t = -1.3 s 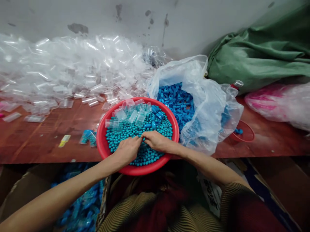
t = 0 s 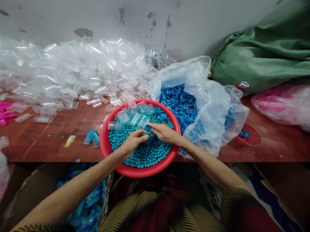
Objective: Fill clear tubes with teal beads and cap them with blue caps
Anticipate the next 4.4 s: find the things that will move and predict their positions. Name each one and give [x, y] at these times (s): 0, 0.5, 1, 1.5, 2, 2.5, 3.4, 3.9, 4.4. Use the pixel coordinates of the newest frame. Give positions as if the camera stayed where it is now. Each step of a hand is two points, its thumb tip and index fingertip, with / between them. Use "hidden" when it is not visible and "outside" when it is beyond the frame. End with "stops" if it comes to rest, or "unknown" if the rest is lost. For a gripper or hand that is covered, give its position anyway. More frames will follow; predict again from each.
clear plastic tube: [148, 135] [145, 135] [143, 135] [143, 136] [141, 138] [142, 137] [139, 141] [126, 146] [84, 141]
blue cap: [151, 130] [148, 129] [146, 131] [145, 132] [143, 133] [145, 133] [142, 135] [127, 141] [86, 136]
left hand: [150, 136]/[148, 135] [149, 137]/[148, 134] [147, 136]/[147, 130] [146, 137]/[146, 128] [145, 135]/[144, 130] [147, 139]/[146, 130] [144, 136]/[142, 130] [133, 141]/[131, 138] [90, 136]/[88, 131]
right hand: [151, 130]/[145, 126] [151, 131]/[145, 127] [151, 134]/[145, 133] [152, 136]/[144, 135] [149, 135]/[145, 128] [144, 138]/[142, 123] [141, 155]/[142, 121] [125, 161]/[128, 138] [149, 141]/[148, 142]

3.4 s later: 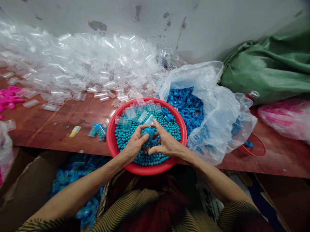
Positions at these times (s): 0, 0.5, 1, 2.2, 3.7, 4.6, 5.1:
clear plastic tube: [147, 139] [133, 141] [91, 132] [88, 144] stops
blue cap: [150, 132] [135, 137] [94, 128] [95, 138] stops
clear plastic tube: hidden hidden hidden [150, 130] [147, 141] [152, 134] [146, 136]
left hand: [152, 134]/[150, 127] [141, 138]/[139, 134] [97, 128]/[95, 123] [147, 130]/[146, 133] [147, 147]/[146, 147] [154, 134]/[151, 135] [151, 134]/[147, 134]
right hand: [147, 152]/[151, 119] [131, 156]/[135, 134] [155, 139]/[154, 140] [153, 132]/[155, 133] [162, 135]/[161, 133] [161, 136]/[162, 132] [161, 135]/[154, 131]

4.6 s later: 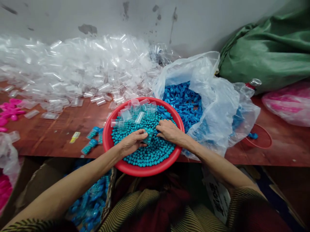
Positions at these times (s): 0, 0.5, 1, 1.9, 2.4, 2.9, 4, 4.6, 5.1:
clear plastic tube: [148, 135] [142, 138] [143, 137] [141, 136] [141, 135] [143, 138] hidden hidden hidden
blue cap: [156, 132] [155, 132] [144, 132] [143, 132] [144, 131] [144, 132] hidden hidden hidden
clear plastic tube: hidden hidden hidden hidden hidden hidden hidden [135, 126] [141, 138]
left hand: [150, 135]/[147, 135] [147, 135]/[143, 135] [147, 136]/[145, 131] [145, 135]/[145, 130] [146, 136]/[145, 126] [148, 136]/[147, 132] [109, 140]/[109, 132] [96, 132]/[96, 125] [141, 141]/[141, 140]
right hand: [158, 136]/[159, 132] [158, 135]/[151, 131] [148, 133]/[147, 135] [151, 138]/[145, 134] [145, 138]/[141, 127] [139, 149]/[143, 127] [123, 139]/[124, 130] [137, 132]/[134, 128] [156, 129]/[152, 123]

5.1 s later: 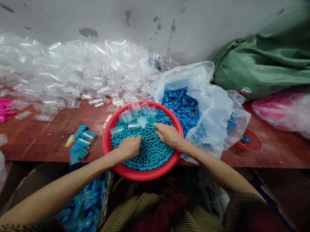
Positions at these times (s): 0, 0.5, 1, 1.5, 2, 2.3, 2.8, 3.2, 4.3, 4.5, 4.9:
clear plastic tube: [141, 141] [149, 136] [145, 142] [148, 138] [147, 137] [144, 143] [141, 143] stops
blue cap: hidden hidden hidden hidden hidden [158, 132] [152, 130] [148, 132] [143, 136] stops
left hand: [141, 145]/[141, 143] [155, 137]/[154, 137] [149, 143]/[145, 144] [155, 137]/[152, 136] [150, 139]/[151, 133] [148, 141]/[146, 140] [145, 141]/[144, 139] [145, 140]/[142, 137] [146, 141]/[145, 130] [146, 142]/[146, 134] [144, 140]/[143, 134]
right hand: [156, 132]/[152, 127] [158, 125]/[159, 123] [157, 128]/[157, 128] [159, 127]/[156, 127] [157, 128]/[153, 122] [164, 128]/[158, 121] [151, 132]/[151, 134] [151, 133]/[150, 132] [147, 138]/[145, 141] [147, 142]/[147, 146] [150, 139]/[144, 133]

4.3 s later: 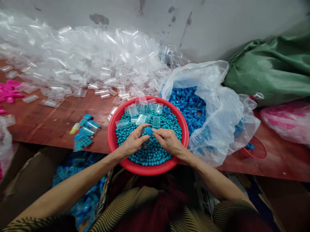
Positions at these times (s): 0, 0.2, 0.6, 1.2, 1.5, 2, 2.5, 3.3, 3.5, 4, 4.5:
clear plastic tube: [146, 136] [147, 138] [146, 136] [147, 139] [147, 141] [143, 140] [97, 129] [99, 131] stops
blue cap: [148, 131] [148, 133] [148, 132] [149, 133] [148, 135] [143, 134] [128, 132] [105, 128] stops
clear plastic tube: hidden hidden hidden hidden hidden hidden hidden [159, 128] [156, 134] [157, 129] [156, 131]
left hand: [151, 136]/[151, 126] [151, 137]/[151, 130] [150, 135]/[149, 130] [154, 138]/[152, 128] [156, 139]/[153, 135] [148, 137]/[149, 133] [107, 124]/[105, 117] [155, 129]/[155, 130] [155, 137]/[156, 138] [164, 131]/[162, 131] [162, 130]/[158, 130]
right hand: [153, 134]/[150, 136] [152, 138]/[151, 141] [155, 135]/[149, 129] [144, 152]/[147, 126] [143, 154]/[145, 127] [140, 152]/[141, 127] [165, 111]/[166, 109] [168, 127]/[166, 128] [170, 124]/[168, 125] [166, 124]/[165, 125] [167, 123]/[164, 117]

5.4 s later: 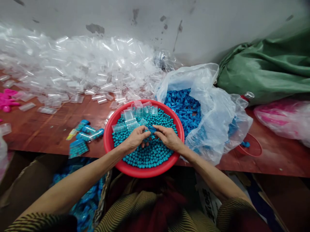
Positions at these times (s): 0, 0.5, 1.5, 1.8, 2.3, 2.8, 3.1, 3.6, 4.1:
clear plastic tube: [147, 135] [146, 135] [147, 137] [146, 136] [146, 136] [148, 136] [147, 138] [146, 137] [78, 132]
blue cap: [152, 130] [150, 129] [149, 133] [148, 131] [147, 130] [150, 131] [148, 132] [147, 132] [82, 127]
left hand: [154, 133]/[150, 133] [153, 135]/[152, 133] [153, 135]/[152, 129] [152, 133]/[151, 128] [152, 132]/[151, 127] [153, 134]/[153, 126] [154, 135]/[153, 129] [152, 134]/[152, 130] [86, 128]/[82, 122]
right hand: [155, 133]/[150, 126] [154, 133]/[149, 127] [154, 135]/[150, 135] [154, 134]/[149, 134] [154, 136]/[150, 131] [149, 140]/[149, 129] [143, 149]/[147, 127] [143, 148]/[145, 124] [154, 142]/[153, 127]

